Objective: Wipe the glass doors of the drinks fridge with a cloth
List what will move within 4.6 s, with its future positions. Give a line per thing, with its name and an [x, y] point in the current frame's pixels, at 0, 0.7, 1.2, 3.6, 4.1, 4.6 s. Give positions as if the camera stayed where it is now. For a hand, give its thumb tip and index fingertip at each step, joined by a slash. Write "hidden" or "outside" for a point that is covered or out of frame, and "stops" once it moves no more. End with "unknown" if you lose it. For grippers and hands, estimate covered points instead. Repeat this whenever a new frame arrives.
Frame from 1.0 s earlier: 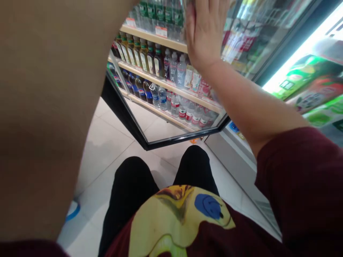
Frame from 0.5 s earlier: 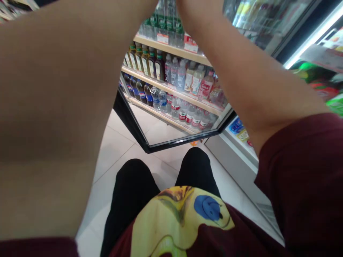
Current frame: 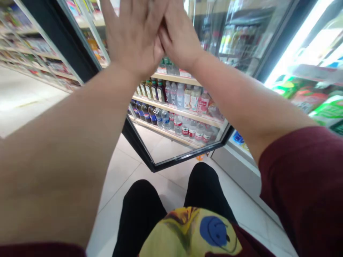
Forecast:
beige and white patterned cloth: hidden [162, 66] [146, 47] outside outside outside

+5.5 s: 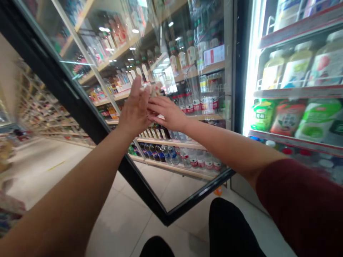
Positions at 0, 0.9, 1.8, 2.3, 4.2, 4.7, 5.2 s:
beige and white patterned cloth: [151, 93] [169, 74] [184, 62] [176, 55] hidden hidden [175, 84]
left hand: [157, 109]/[149, 89] [156, 107]/[150, 85] [155, 109]/[149, 84] [153, 112]/[147, 82] unknown
right hand: [149, 115]/[143, 105] [169, 83]/[167, 70] [188, 75]/[184, 63] [185, 64]/[179, 50] unknown

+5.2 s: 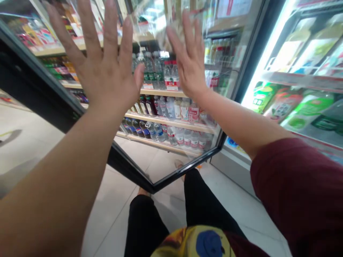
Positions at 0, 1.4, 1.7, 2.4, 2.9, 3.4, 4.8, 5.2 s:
beige and white patterned cloth: [176, 37] [192, 32] outside outside outside outside [134, 15] outside
left hand: [143, 73]/[134, 17] [145, 74]/[134, 13] [147, 70]/[138, 12] [144, 65]/[142, 16] [145, 66]/[147, 10] [153, 72]/[145, 14] [135, 105]/[111, 59] [141, 116]/[115, 87]
right hand: [181, 45]/[172, 19] [201, 41]/[190, 17] [196, 11]/outside [169, 25]/outside [170, 4]/outside outside [152, 43]/[127, 10] [159, 31]/outside

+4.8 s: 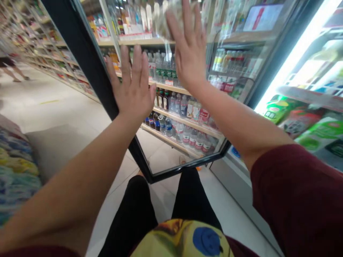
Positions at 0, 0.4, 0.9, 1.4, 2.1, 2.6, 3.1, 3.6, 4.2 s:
beige and white patterned cloth: [171, 23] [184, 4] [164, 39] [170, 69] [174, 116] [176, 108] [163, 95] [160, 74] [138, 64]
left hand: [155, 90]/[148, 52] [158, 100]/[145, 73] [157, 97]/[148, 73] [156, 106]/[144, 82] [159, 106]/[143, 87] [174, 117]/[180, 110] [160, 100]/[170, 86] [159, 87]/[167, 72] [149, 87]/[154, 64]
right hand: [180, 44]/[168, 19] [187, 35]/[178, 1] [174, 62]/[160, 40] [171, 89]/[163, 72] [179, 121]/[167, 113] [181, 120]/[190, 108] [200, 93]/[207, 78] [199, 72]/[208, 56] [202, 76]/[211, 57]

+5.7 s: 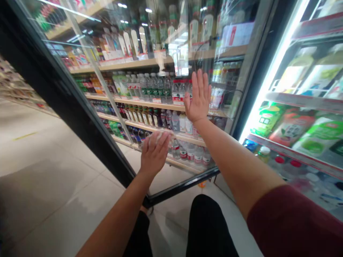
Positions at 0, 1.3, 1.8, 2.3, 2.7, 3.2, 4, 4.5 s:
beige and white patterned cloth: [162, 138] hidden hidden [180, 131] [134, 109] [143, 91] [163, 107] [132, 98]

